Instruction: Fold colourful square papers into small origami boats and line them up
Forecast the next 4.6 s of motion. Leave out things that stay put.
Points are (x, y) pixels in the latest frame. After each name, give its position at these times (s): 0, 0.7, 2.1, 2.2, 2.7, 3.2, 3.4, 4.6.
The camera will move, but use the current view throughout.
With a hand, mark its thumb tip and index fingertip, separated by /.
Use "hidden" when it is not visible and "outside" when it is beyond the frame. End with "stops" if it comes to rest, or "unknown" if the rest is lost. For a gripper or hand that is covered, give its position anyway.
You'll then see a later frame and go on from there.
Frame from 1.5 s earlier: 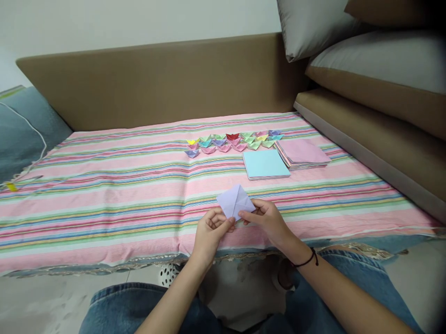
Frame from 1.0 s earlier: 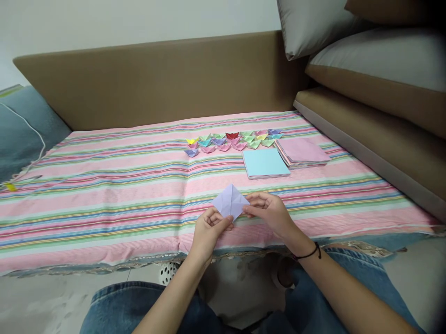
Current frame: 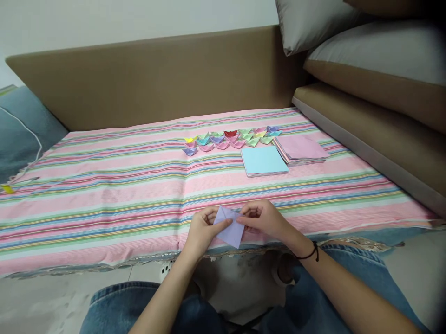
lavender folded origami paper: (229, 226) (233, 216) (227, 215) (228, 216) (228, 216) (235, 210) (237, 211) (240, 217)
left hand: (234, 221)/(229, 213) (223, 210)/(213, 201) (225, 210)/(225, 215) (227, 212)/(227, 217) (227, 212)/(225, 214) (228, 224)/(228, 210) (229, 221)/(230, 210) (227, 217)/(229, 220)
right hand: (237, 218)/(239, 219) (235, 216)/(235, 219) (238, 213)/(242, 221) (240, 211)/(243, 218) (241, 208)/(241, 215) (249, 209)/(246, 201) (251, 218)/(247, 202) (246, 209)/(250, 213)

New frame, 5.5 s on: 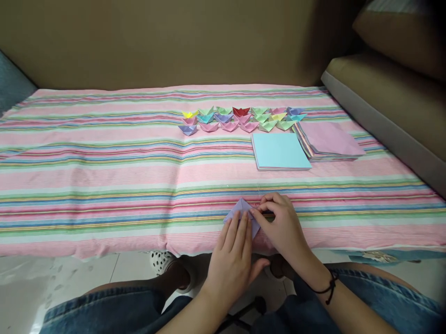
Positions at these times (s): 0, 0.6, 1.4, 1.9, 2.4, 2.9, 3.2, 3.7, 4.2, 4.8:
left hand: (269, 261)/(253, 221) (231, 218)/(225, 203) (230, 212)/(224, 196) (232, 212)/(229, 209) (231, 214)/(244, 205) (232, 214)/(245, 204) (231, 214)/(245, 205) (230, 214)/(244, 205) (229, 213)/(243, 204) (249, 241)/(249, 220)
right hand: (254, 208)/(257, 214) (253, 209)/(258, 216) (253, 207)/(259, 216) (254, 207)/(260, 216) (255, 206)/(261, 205) (248, 213)/(259, 202) (255, 211)/(263, 203) (268, 206)/(262, 199) (255, 209)/(242, 202) (255, 208)/(242, 202)

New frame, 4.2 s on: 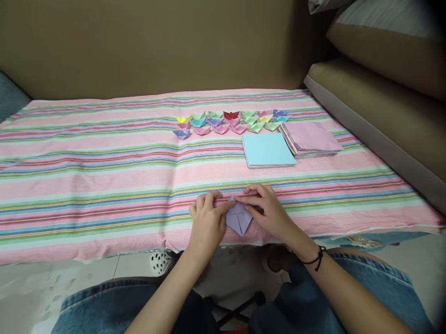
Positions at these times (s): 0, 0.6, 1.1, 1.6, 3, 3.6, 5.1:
lavender folded origami paper: (238, 216) (239, 214) (236, 215) (236, 216) (236, 223) (236, 223) (228, 218)
left hand: (222, 209)/(236, 200) (241, 233)/(241, 214) (223, 228)/(223, 217) (227, 226)/(230, 214) (226, 224)/(223, 210) (234, 228)/(221, 205) (227, 222)/(212, 207)
right hand: (247, 204)/(234, 199) (247, 203)/(234, 199) (246, 204)/(234, 199) (242, 207)/(235, 199) (246, 215)/(236, 205) (238, 226)/(240, 205) (245, 213)/(237, 195)

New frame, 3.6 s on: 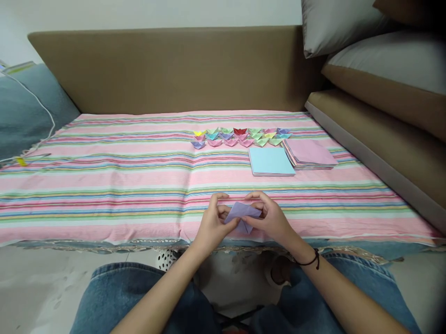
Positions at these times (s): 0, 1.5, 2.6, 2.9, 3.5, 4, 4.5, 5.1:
left hand: (240, 219)/(230, 200) (235, 212)/(223, 201) (233, 218)/(238, 214) (230, 210)/(232, 212) (231, 207)/(228, 213) (231, 207)/(227, 213) (232, 207)/(238, 199) (232, 207)/(237, 199)
right hand: (243, 218)/(246, 201) (249, 206)/(244, 193) (250, 218)/(244, 212) (249, 211)/(247, 212) (247, 205)/(250, 211) (246, 205)/(251, 211) (247, 205)/(251, 202) (255, 208)/(255, 199)

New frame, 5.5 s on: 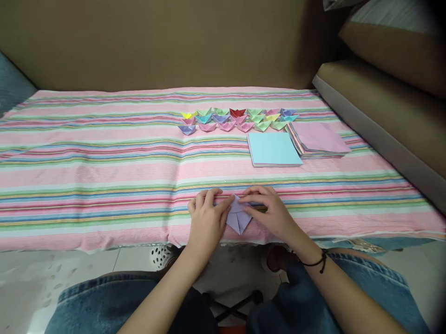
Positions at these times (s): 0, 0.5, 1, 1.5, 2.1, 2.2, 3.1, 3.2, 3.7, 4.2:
lavender folded origami paper: (238, 215) (237, 215) (234, 214) (236, 216) (236, 221) (236, 223) (243, 219) (244, 219) (244, 218) (248, 221)
left hand: (228, 206)/(234, 198) (232, 209)/(234, 198) (212, 212)/(224, 202) (222, 219)/(227, 215) (234, 222)/(218, 209) (234, 221)/(216, 209) (231, 220)/(220, 206) (234, 230)/(233, 212) (233, 222)/(231, 219) (238, 221)/(232, 221)
right hand: (245, 205)/(239, 202) (243, 206)/(236, 202) (243, 207)/(236, 202) (243, 211)/(236, 200) (237, 222)/(240, 201) (237, 224)/(241, 201) (249, 212)/(248, 209) (251, 211)/(245, 208) (250, 217)/(244, 208) (244, 217)/(247, 214)

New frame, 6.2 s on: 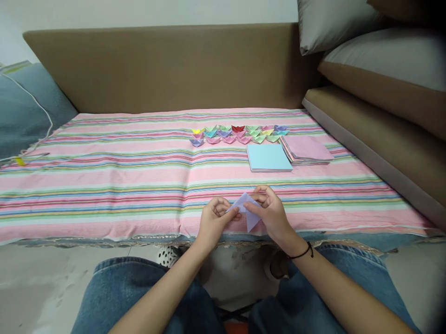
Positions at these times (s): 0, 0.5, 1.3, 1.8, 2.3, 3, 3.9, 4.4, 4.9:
lavender folded origami paper: (246, 210) (245, 211) (252, 206) (236, 198) (238, 208) (237, 219) (244, 207) (241, 202) (241, 203)
left hand: (240, 208)/(229, 207) (248, 215)/(229, 197) (235, 202)/(238, 197) (231, 200)/(216, 186) (236, 203)/(223, 190) (240, 218)/(234, 200) (241, 220)/(243, 206) (238, 209)/(234, 205) (237, 205)/(233, 207)
right hand: (245, 202)/(256, 193) (244, 204)/(254, 195) (251, 199)/(255, 191) (250, 206)/(245, 197) (249, 204)/(247, 201) (244, 214)/(244, 209) (248, 205)/(256, 199) (245, 210)/(249, 203) (242, 210)/(243, 203)

